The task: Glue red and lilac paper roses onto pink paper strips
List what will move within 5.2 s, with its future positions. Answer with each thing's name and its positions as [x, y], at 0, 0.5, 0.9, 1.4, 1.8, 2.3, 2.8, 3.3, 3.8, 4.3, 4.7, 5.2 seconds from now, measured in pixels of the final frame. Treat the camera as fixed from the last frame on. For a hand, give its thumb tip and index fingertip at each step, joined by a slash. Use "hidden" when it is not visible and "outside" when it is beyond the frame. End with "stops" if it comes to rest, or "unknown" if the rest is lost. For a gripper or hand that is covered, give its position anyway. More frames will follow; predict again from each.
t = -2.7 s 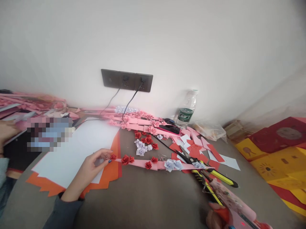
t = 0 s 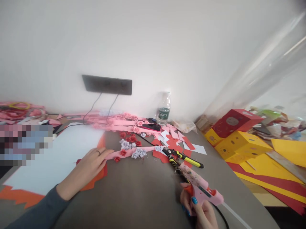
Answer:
pink paper strip with roses: [125, 153] [124, 151] [129, 156] [134, 155] [129, 164] [126, 168] [124, 168] [122, 164] stops
pink hot glue gun: [198, 184] [199, 185] [199, 185] [200, 185] [199, 185] [199, 184] [201, 184] [191, 182] [161, 178] stops
left hand: [104, 157]/[113, 152] [102, 163]/[100, 167] [112, 169]/[115, 175] [111, 164]/[121, 153] [104, 167]/[115, 163] [120, 173]/[127, 162] [126, 169]/[133, 156] [122, 167]/[128, 158] [127, 166]/[129, 159] stops

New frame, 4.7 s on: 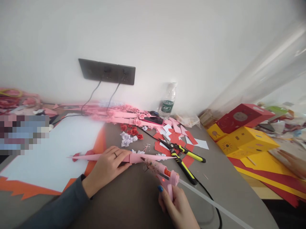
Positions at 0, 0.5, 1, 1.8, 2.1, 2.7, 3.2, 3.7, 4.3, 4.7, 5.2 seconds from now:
pink hot glue gun: [163, 172] [164, 174] [163, 175] [193, 149] [200, 143] stops
large red paper rose: [133, 132] [133, 132] [133, 132] [133, 132] [133, 132] [133, 132] [131, 129] [144, 133] [142, 151] [141, 154] [140, 154]
right hand: [159, 185]/[163, 205] [156, 189]/[162, 203] [162, 191]/[166, 201] unknown

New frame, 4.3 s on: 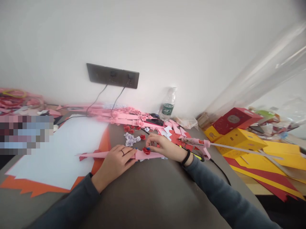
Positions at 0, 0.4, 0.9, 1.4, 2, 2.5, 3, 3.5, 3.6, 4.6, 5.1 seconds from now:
large red paper rose: [147, 150] [146, 153] [145, 153] [144, 154] [144, 154] [144, 155] [145, 155] [145, 154] [145, 154] [141, 158] [145, 156]
small red paper rose: hidden hidden hidden hidden hidden hidden [131, 131] [135, 130] [137, 131] [138, 156] [147, 145]
right hand: [147, 146]/[148, 150] [145, 149]/[147, 152] [147, 149]/[146, 150] [145, 152]/[146, 156] [146, 153]/[145, 156] [145, 152]/[145, 156] [138, 130]/[136, 132] [136, 130]/[135, 133] [139, 129]/[138, 132] [138, 154]/[139, 159] [153, 136]/[151, 139]

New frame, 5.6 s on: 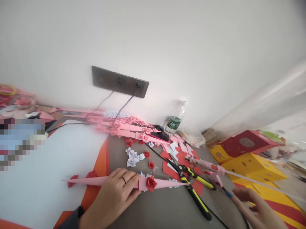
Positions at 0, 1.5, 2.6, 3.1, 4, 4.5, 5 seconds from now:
pink hot glue gun: [211, 168] hidden [164, 220] [184, 194] [207, 164] [218, 174] [218, 174]

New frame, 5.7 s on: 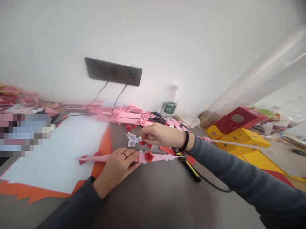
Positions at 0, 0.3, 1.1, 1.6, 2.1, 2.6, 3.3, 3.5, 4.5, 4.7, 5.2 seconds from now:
small red paper rose: [142, 142] [142, 153] [141, 159] [141, 160] [141, 161] [142, 158] [145, 156] stops
left hand: [138, 160]/[139, 153] [138, 159]/[138, 154] [139, 158]/[132, 158] [139, 158]/[131, 159] [139, 158]/[132, 159] [137, 160]/[137, 153] [136, 154]/[139, 152] [138, 153]/[139, 156] [138, 154]/[141, 157] stops
right hand: [146, 139]/[144, 143] [146, 149]/[146, 154] [137, 153]/[140, 156] [138, 155]/[141, 156] [139, 156]/[142, 158] [158, 149]/[154, 147] [152, 155]/[151, 155] [152, 155]/[151, 154] [152, 156]/[149, 156] stops

